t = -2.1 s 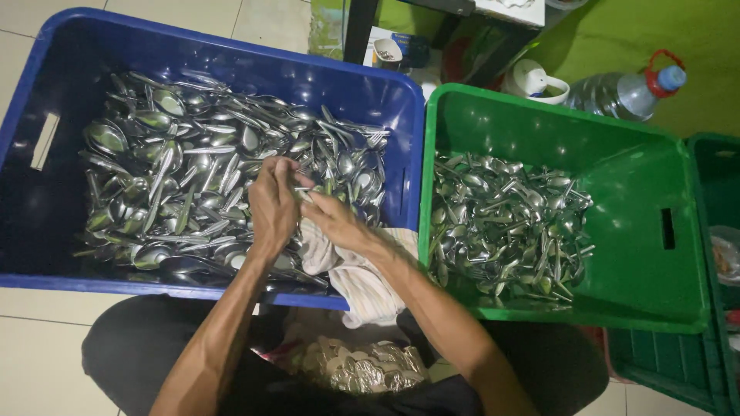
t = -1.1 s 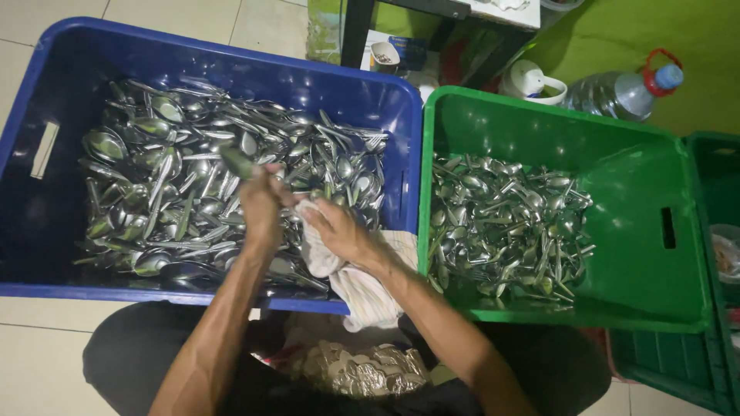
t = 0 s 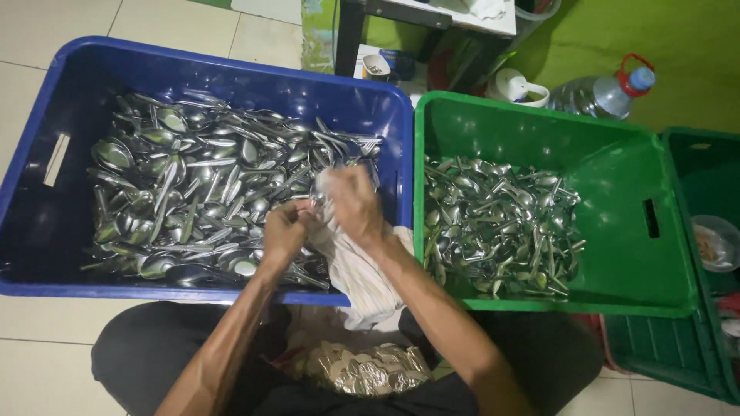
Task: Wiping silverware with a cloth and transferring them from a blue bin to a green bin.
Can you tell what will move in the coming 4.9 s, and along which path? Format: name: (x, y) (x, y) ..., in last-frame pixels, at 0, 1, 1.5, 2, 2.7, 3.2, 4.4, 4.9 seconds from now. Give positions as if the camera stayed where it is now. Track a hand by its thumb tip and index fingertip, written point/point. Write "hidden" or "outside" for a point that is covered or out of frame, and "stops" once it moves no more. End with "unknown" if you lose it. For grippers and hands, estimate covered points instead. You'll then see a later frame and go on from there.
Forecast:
white striped cloth: (363, 272) (360, 273) (363, 278) (357, 281) (345, 260) (345, 260) (353, 253) (358, 243)
metal spoon: (316, 205) (297, 190) (293, 204) (379, 190) hidden hidden hidden hidden
metal spoon: hidden hidden hidden hidden hidden hidden (305, 174) (237, 142)
left hand: (311, 216)/(318, 209) (284, 184)/(299, 182) (272, 179)/(290, 184) (309, 154)/(313, 135) outside outside (309, 188)/(319, 193) (231, 146)/(258, 152)
right hand: (326, 183)/(324, 178) (317, 200)/(311, 176) (306, 221)/(303, 214) (312, 239)/(319, 235) (340, 177)/(342, 178) (339, 176)/(343, 180) (327, 172)/(325, 170) (377, 141)/(363, 162)

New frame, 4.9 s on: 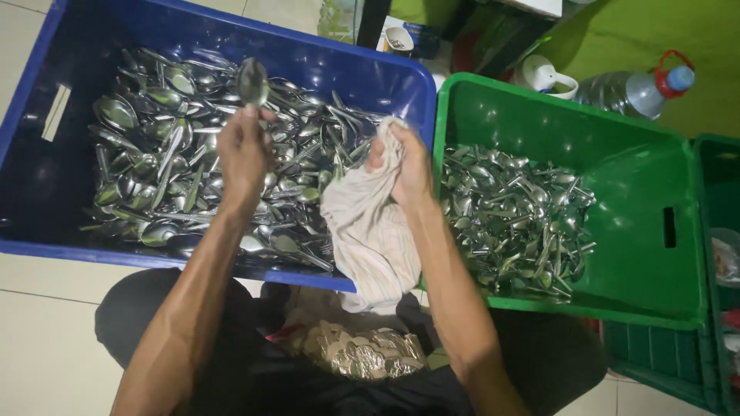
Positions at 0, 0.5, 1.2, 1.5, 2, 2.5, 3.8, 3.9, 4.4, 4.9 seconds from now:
white striped cloth: (370, 225) (370, 241) (371, 233) (372, 247) (370, 246) (367, 229) (378, 216) (376, 220) (364, 217) (371, 240)
metal spoon: (251, 106) (326, 161) (320, 157) (331, 156) (331, 165) (324, 153) (337, 144) (335, 137) (323, 135) (346, 143)
left hand: (244, 110)/(272, 120) (325, 165)/(329, 186) (312, 171)/(321, 180) (324, 172)/(331, 183) (324, 179)/(326, 186) (315, 170)/(327, 173) (333, 162)/(345, 169) (336, 157)/(346, 164) (329, 152)/(338, 147) (343, 166)/(349, 155)
right hand: (400, 119)/(383, 141) (338, 144)/(338, 140) (370, 134)/(368, 125) (343, 152)/(337, 144) (350, 146)/(345, 139) (381, 143)/(382, 136) (416, 146)/(420, 124) (393, 146)/(387, 123) (366, 142)/(356, 141) (341, 171)/(343, 169)

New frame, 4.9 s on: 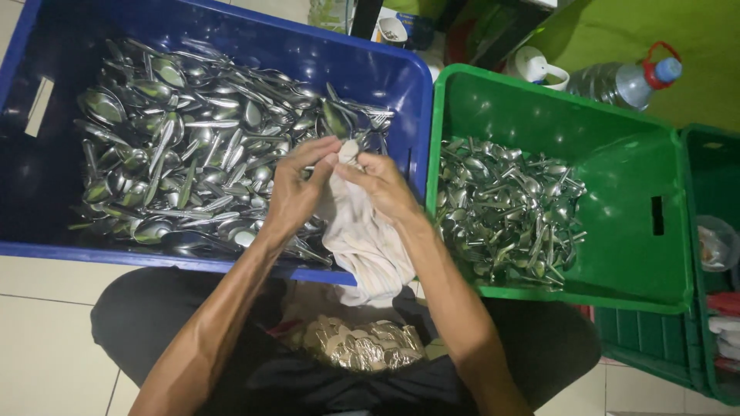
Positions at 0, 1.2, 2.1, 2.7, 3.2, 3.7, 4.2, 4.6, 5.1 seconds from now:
white striped cloth: (365, 235) (369, 240) (372, 207) (359, 245) (361, 248) (367, 250) (368, 231) (364, 238) (367, 222)
metal spoon: (339, 136) (314, 154) (312, 161) (306, 151) (297, 160) (304, 135) (329, 144) (315, 138) (326, 138)
left hand: (336, 160)/(342, 149) (296, 165)/(301, 133) (300, 158)/(285, 148) (303, 132)/(306, 156) (296, 119)/(290, 152) (321, 148)/(338, 172) (337, 156)/(348, 162) (334, 152)/(335, 171) (350, 166)/(346, 167)
right hand: (334, 165)/(336, 164) (338, 141)/(334, 137) (395, 120)/(405, 111) (308, 179)/(311, 184) (317, 186)/(320, 213) (307, 183)/(314, 172) (384, 159)/(381, 146) (339, 192)/(353, 149) (374, 176)/(373, 147)

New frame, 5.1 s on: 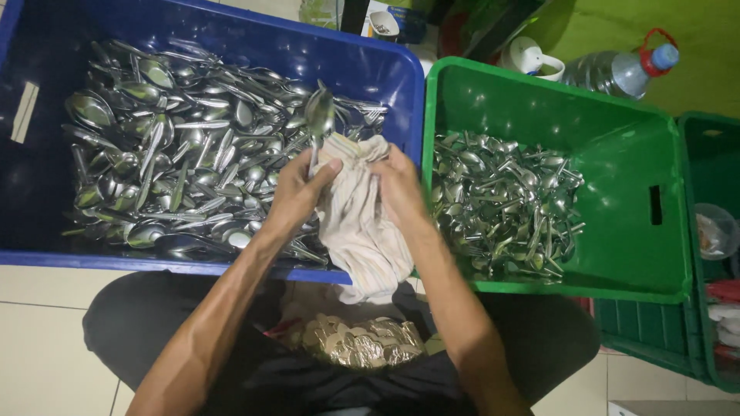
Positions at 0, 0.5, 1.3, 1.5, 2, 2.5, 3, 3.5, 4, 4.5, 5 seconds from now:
white striped cloth: (361, 220) (365, 231) (360, 239) (361, 221) (360, 244) (366, 253) (361, 249) (351, 258) (342, 265) (341, 262) (354, 231)
metal spoon: (316, 136) (326, 148) (311, 169) (326, 159) (312, 160) (287, 158) (267, 186) (475, 152) hidden hidden hidden
metal spoon: hidden hidden hidden hidden hidden hidden hidden hidden hidden (298, 119) (273, 155)
left hand: (341, 163)/(338, 165) (316, 166)/(333, 182) (310, 173)/(317, 186) (315, 180)/(326, 184) (313, 147)/(334, 147) (261, 138)/(284, 132) (204, 127)/(236, 134) (412, 111)/(383, 77) (343, 181)/(336, 178) (288, 150)/(293, 134) (261, 172)/(274, 178)
right hand: (366, 173)/(364, 143) (346, 145)/(354, 142) (321, 158)/(309, 144) (357, 128)/(359, 114) (311, 177)/(319, 186) (300, 186)/(301, 180) (299, 218)/(303, 221) (314, 234)/(321, 223) (314, 238)/(311, 236) (299, 246)/(307, 235) (343, 144)/(351, 124)

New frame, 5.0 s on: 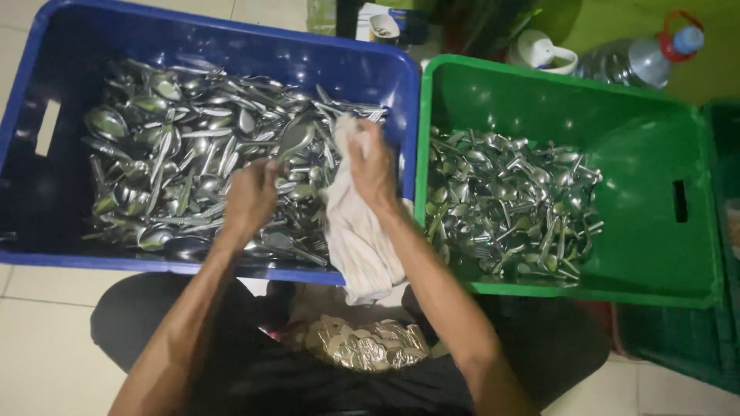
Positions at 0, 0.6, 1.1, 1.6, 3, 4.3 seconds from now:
white striped cloth: (363, 225) (360, 236) (363, 237) (360, 221) (362, 245) (365, 226)
metal spoon: (284, 153) (308, 166) (312, 167) (323, 161) (297, 151) (323, 127)
left hand: (273, 168)/(286, 175) (305, 167)/(310, 182) (311, 174)/(317, 186) (314, 174)/(322, 187) (291, 157)/(302, 157) (364, 201)/(335, 157)
right hand: (351, 141)/(358, 122) (314, 149)/(310, 143) (316, 153)/(320, 151) (353, 129)/(358, 127) (318, 194)/(312, 193) (356, 137)/(361, 130)

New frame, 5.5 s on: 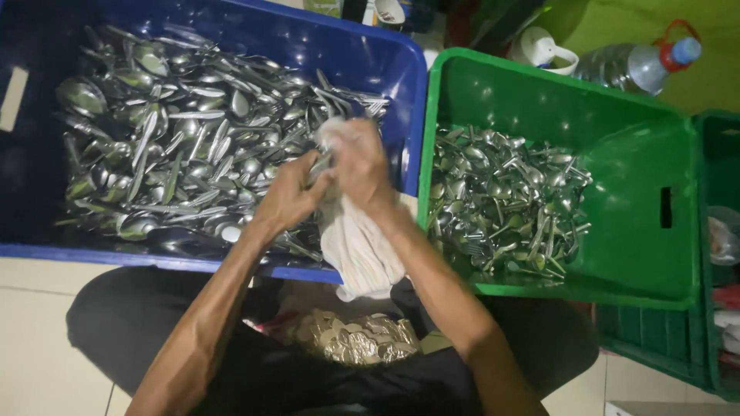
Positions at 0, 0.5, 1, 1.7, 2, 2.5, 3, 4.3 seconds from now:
metal spoon: (320, 164) (315, 140) (334, 141) (291, 132) (285, 137) (281, 141) (323, 160) hidden
left hand: (332, 179)/(326, 179) (307, 145)/(320, 133) (312, 147)/(324, 181) (281, 131)/(311, 128) (283, 127)/(313, 128) (288, 136)/(272, 121) (324, 175)/(339, 176) (308, 177)/(293, 173)
right hand: (329, 139)/(321, 130) (351, 144)/(350, 137) (324, 155)/(322, 151) (305, 174)/(293, 170) (320, 197)/(314, 197) (314, 182)/(307, 176) (328, 157)/(319, 135) (321, 160)/(318, 158)

